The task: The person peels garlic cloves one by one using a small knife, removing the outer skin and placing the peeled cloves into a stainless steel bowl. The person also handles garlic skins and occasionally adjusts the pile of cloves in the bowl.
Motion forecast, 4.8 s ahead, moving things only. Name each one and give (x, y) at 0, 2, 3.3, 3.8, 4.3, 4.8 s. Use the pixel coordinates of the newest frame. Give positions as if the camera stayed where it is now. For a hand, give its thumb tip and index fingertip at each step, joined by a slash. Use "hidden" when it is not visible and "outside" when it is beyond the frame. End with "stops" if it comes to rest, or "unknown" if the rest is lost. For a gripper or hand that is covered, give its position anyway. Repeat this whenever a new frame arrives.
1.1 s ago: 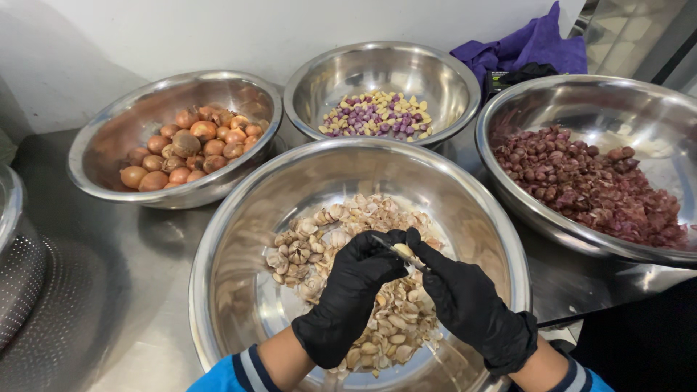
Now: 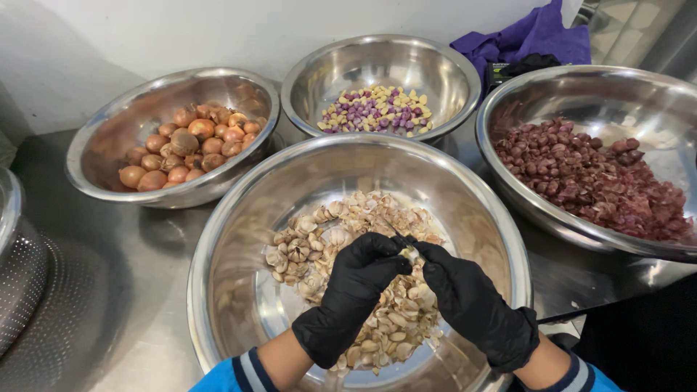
small paring knife: (407, 243) (484, 260) (459, 282) (415, 292) (413, 281) (429, 262)
right hand: (427, 274)/(421, 249) (475, 291)/(459, 272) (468, 320)/(457, 271) (432, 303)/(422, 256) (430, 287)/(421, 254) (439, 282)/(436, 267)

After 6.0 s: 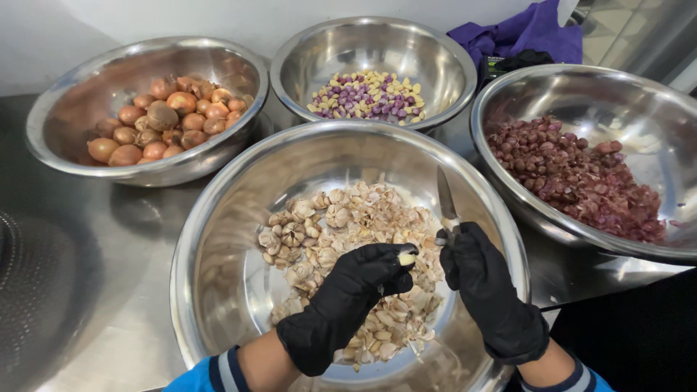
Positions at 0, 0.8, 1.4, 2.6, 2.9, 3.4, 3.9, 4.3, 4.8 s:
small paring knife: (450, 216) (401, 260) (395, 245) (406, 227) (404, 232) (432, 229) (399, 249) (406, 237) (407, 241)
garlic clove: (406, 258) (398, 248) (393, 245) (401, 237) (398, 244) (398, 245) (399, 256) (405, 253) (406, 254)
left hand: (398, 263)/(411, 253) (385, 255)/(394, 236) (390, 257)/(388, 237) (397, 256)/(398, 229) (391, 250)/(397, 238) (392, 257)/(395, 242) (395, 265)/(397, 253) stops
right hand: (454, 244)/(441, 243) (420, 279)/(410, 240) (419, 275)/(408, 244) (429, 266)/(420, 238) (425, 264)/(412, 246) (446, 251)/(448, 221) (418, 269)/(409, 238) (422, 267)/(421, 240) (422, 273)/(424, 246)

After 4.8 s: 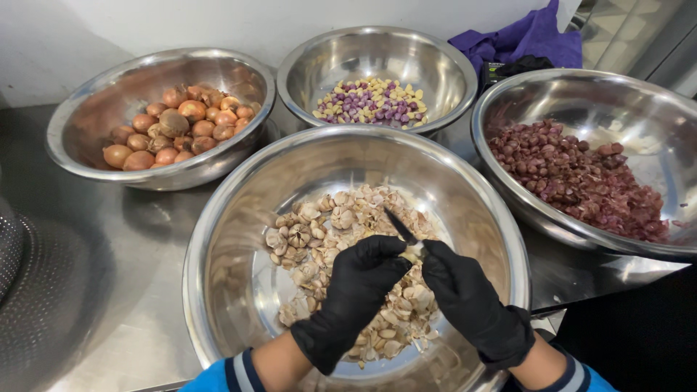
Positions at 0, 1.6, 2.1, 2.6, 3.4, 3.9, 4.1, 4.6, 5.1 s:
small paring knife: (412, 240) (399, 251) (421, 227) (441, 223) (421, 238) (422, 231) (429, 230) (467, 216) (431, 243)
garlic clove: (411, 253) (398, 256) (392, 238) hidden hidden hidden hidden hidden hidden
small bunch of garlic cloves: hidden hidden hidden hidden (342, 209) (416, 258) (418, 251) (413, 255) (431, 257)
left hand: (403, 264)/(403, 249) (398, 261)/(393, 225) (389, 244)/(386, 217) unknown
right hand: (427, 271)/(428, 245) (423, 275)/(414, 241) (437, 258)/(434, 236) (446, 251)/(441, 238) (426, 271)/(421, 266) (415, 269)/(409, 253) (418, 268)/(411, 250) (438, 256)/(427, 242) (427, 271)/(423, 253)

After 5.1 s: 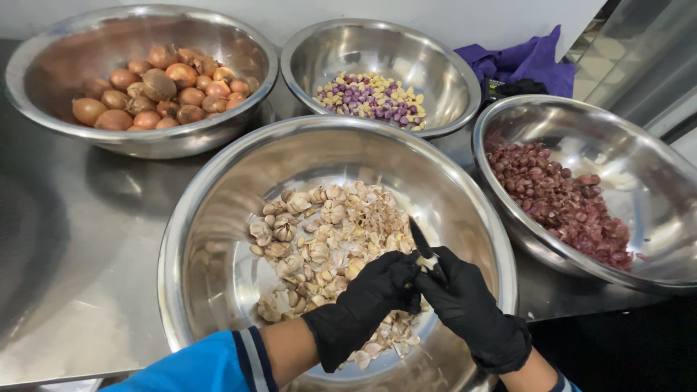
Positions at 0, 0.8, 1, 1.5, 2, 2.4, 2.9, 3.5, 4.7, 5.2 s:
small paring knife: (425, 250) (439, 245) (424, 251) (424, 254) (453, 248) (407, 274) (441, 239) (369, 198) (367, 215) (370, 210)
small bunch of garlic cloves: (424, 265) (398, 279) (402, 284) (416, 268) (413, 283) (388, 285) (387, 278) hidden (361, 224) (357, 246)
left hand: (409, 265)/(419, 270) (399, 256)/(406, 262) (403, 268)/(415, 248) (404, 256)/(414, 270) (412, 269)/(420, 278) (385, 263)/(391, 287) (387, 270)/(391, 278) (372, 248)/(377, 249) (368, 239)/(372, 224) (380, 243)/(379, 234)
right hand: (417, 278)/(414, 260) (418, 277)/(422, 256) (415, 284)/(419, 265) (414, 282)/(417, 258) (424, 279)/(419, 258) (407, 285)/(401, 258) (426, 261)/(412, 245) (367, 254)/(367, 227) (386, 238)/(382, 210) (385, 235)/(386, 227)

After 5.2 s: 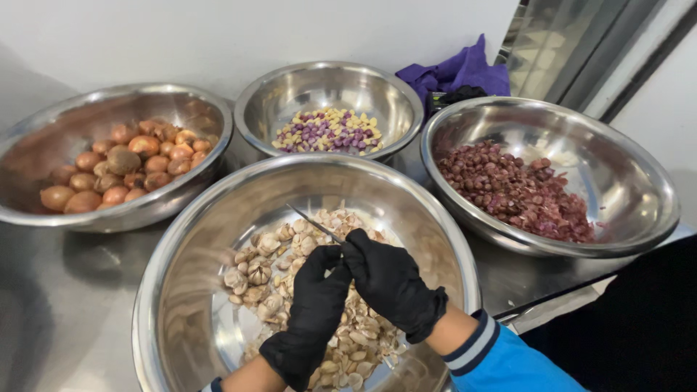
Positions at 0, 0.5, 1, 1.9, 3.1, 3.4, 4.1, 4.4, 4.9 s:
small paring knife: (330, 234) (316, 240) (342, 224) hidden (340, 228) (332, 237) (326, 232) (345, 237) (338, 237)
small bunch of garlic cloves: (329, 270) (296, 267) (318, 255) (338, 225) (323, 247) (323, 253) (329, 246) (342, 250) (334, 231)
left hand: (349, 263)/(348, 255) (313, 224)/(314, 216) (336, 203)/(317, 188) (342, 244)/(338, 211) (341, 246)/(339, 236) (339, 253)/(340, 242) (329, 254)/(326, 238) (332, 251)/(341, 240) (326, 238)/(334, 229)
right hand: (347, 255)/(349, 247) (340, 260)/(329, 246) (355, 239)/(357, 238) (343, 244)/(344, 245) (356, 247)/(344, 223) (353, 250)/(341, 221) (343, 250)/(341, 242) (358, 249)/(354, 242) (353, 251)/(342, 217)

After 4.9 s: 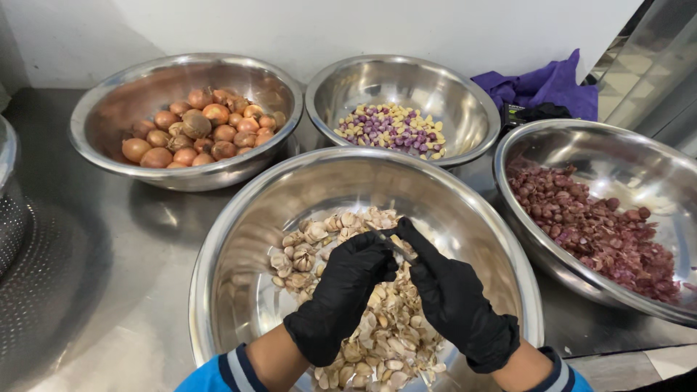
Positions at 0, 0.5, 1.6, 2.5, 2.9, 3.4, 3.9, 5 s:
small paring knife: (401, 249) (391, 248) (392, 233) (393, 244) (386, 236) (399, 231) (424, 233) hidden
left hand: (386, 247)/(395, 239) (390, 257)/(392, 247) (386, 250)/(390, 237) (384, 253)/(392, 241) (391, 257)/(395, 245) (395, 260)/(397, 239) (391, 252)/(400, 234) (386, 248)/(394, 227)
right hand: (414, 268)/(408, 228) (411, 270)/(403, 232) (417, 270)/(405, 234) (416, 271)/(405, 235) (415, 273)/(404, 239) (417, 266)/(408, 245) (430, 266)/(432, 237) (425, 269)/(424, 233)

